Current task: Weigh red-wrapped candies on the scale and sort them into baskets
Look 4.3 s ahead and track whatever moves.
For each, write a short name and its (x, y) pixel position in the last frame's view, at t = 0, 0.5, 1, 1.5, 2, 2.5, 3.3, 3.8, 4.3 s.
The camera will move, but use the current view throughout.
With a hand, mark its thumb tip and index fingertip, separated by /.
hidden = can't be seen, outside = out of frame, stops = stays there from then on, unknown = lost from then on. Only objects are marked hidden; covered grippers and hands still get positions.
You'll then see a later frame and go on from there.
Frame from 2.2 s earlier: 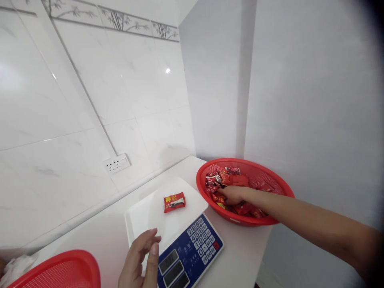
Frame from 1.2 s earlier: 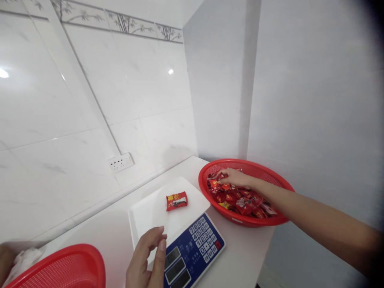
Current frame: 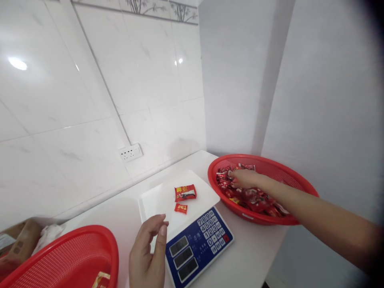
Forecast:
large red snack packet with yellow corner: (185, 193) (185, 193) (185, 193) (185, 193) (185, 193) (165, 202) stops
red candy with white dots: hidden (235, 187) (218, 174) (187, 192) (183, 198) (183, 192) stops
right hand: (233, 185)/(227, 179) (240, 182)/(230, 184) (223, 173)/(217, 170) (192, 190)/(188, 186) (186, 212)/(181, 197) (172, 220)/(166, 204) unknown

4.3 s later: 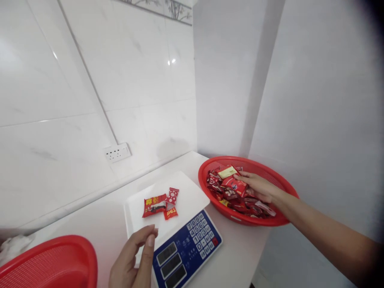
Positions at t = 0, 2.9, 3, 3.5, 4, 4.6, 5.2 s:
small orange-red candy: hidden hidden hidden (185, 196) (171, 206) stops
small orange-red candy: hidden hidden hidden (192, 179) (189, 187) (186, 196) (186, 196)
glossy red snack packet: hidden hidden hidden (200, 195) (191, 197) outside outside
left hand: (151, 234)/(151, 228) (158, 237)/(158, 231) (157, 237)/(158, 230) (154, 237)/(155, 231) (141, 241)/(143, 231) (212, 282)/outside outside
right hand: (231, 177)/(229, 174) (221, 196)/(219, 198) (221, 191)/(219, 194) (188, 184)/(184, 181) (181, 179)/(178, 173) (222, 273)/(209, 264) outside

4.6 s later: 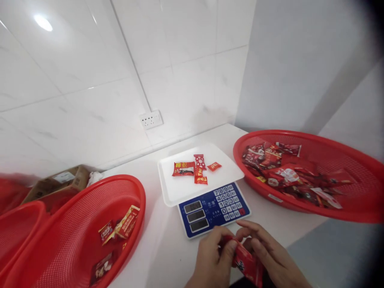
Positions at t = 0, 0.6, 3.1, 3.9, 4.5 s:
large red snack packet with yellow corner: (184, 169) (184, 169) (189, 155) (177, 168) (179, 171)
small orange-red candy: (199, 171) (199, 171) hidden (193, 174) (193, 177)
glossy red snack packet: (245, 259) (221, 253) (232, 240) (213, 174) (211, 169)
left hand: (234, 238)/(236, 243) (225, 257)/(220, 260) (186, 155)/(189, 155) (187, 177)/(191, 168) (167, 178)/(166, 168)
right hand: (247, 235)/(233, 224) (224, 255)/(224, 259) (238, 240)/(238, 244) (226, 185)/(219, 171) (231, 243)/(238, 254)

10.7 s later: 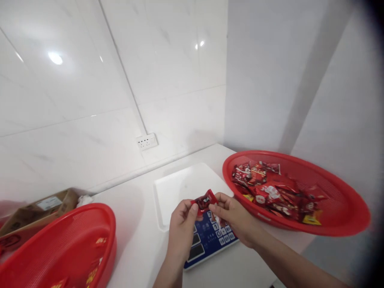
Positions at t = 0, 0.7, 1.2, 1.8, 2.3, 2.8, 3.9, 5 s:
dark red candy with black picture: (204, 201) (199, 201) (202, 202) (198, 203) (190, 202) (184, 201) (181, 197) (181, 197)
white and pink candy: hidden (210, 208) (211, 207) (212, 210) (209, 208) (205, 201) (198, 217) (178, 205)
left hand: (197, 203)/(199, 206) (197, 208)/(197, 213) (196, 204)/(192, 201) (201, 211)/(194, 202) (189, 201)/(183, 192) (184, 203)/(184, 191) (207, 217)/(204, 208) (183, 203)/(178, 203)
right hand: (208, 205)/(210, 207) (202, 191)/(204, 199) (202, 192)/(201, 196) (202, 197)/(201, 201) (204, 192)/(203, 198) (204, 196)/(202, 194) (206, 213)/(200, 202) (285, 196)/(277, 177)

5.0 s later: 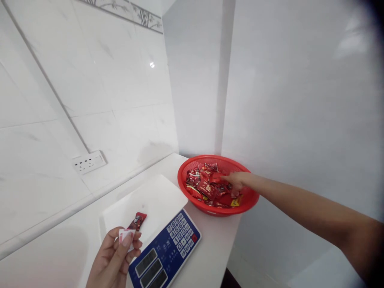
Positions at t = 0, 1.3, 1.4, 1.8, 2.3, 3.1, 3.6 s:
white and pink candy: (127, 238) (127, 238) (127, 238) (126, 238) (118, 239) (93, 237) (96, 235)
yellow candy: (235, 202) (214, 187) (214, 184) (212, 175) (179, 182) (149, 209) (149, 209)
dark red packet with white lettering: hidden hidden hidden (218, 171) (187, 178) (158, 196) (151, 202)
left hand: (132, 233)/(128, 235) (131, 232)/(127, 234) (132, 232)/(128, 233) (131, 233)/(126, 235) (122, 230)/(123, 229) (100, 238)/(98, 230) (102, 236)/(102, 228)
right hand: (223, 190)/(217, 177) (220, 191)/(211, 186) unknown

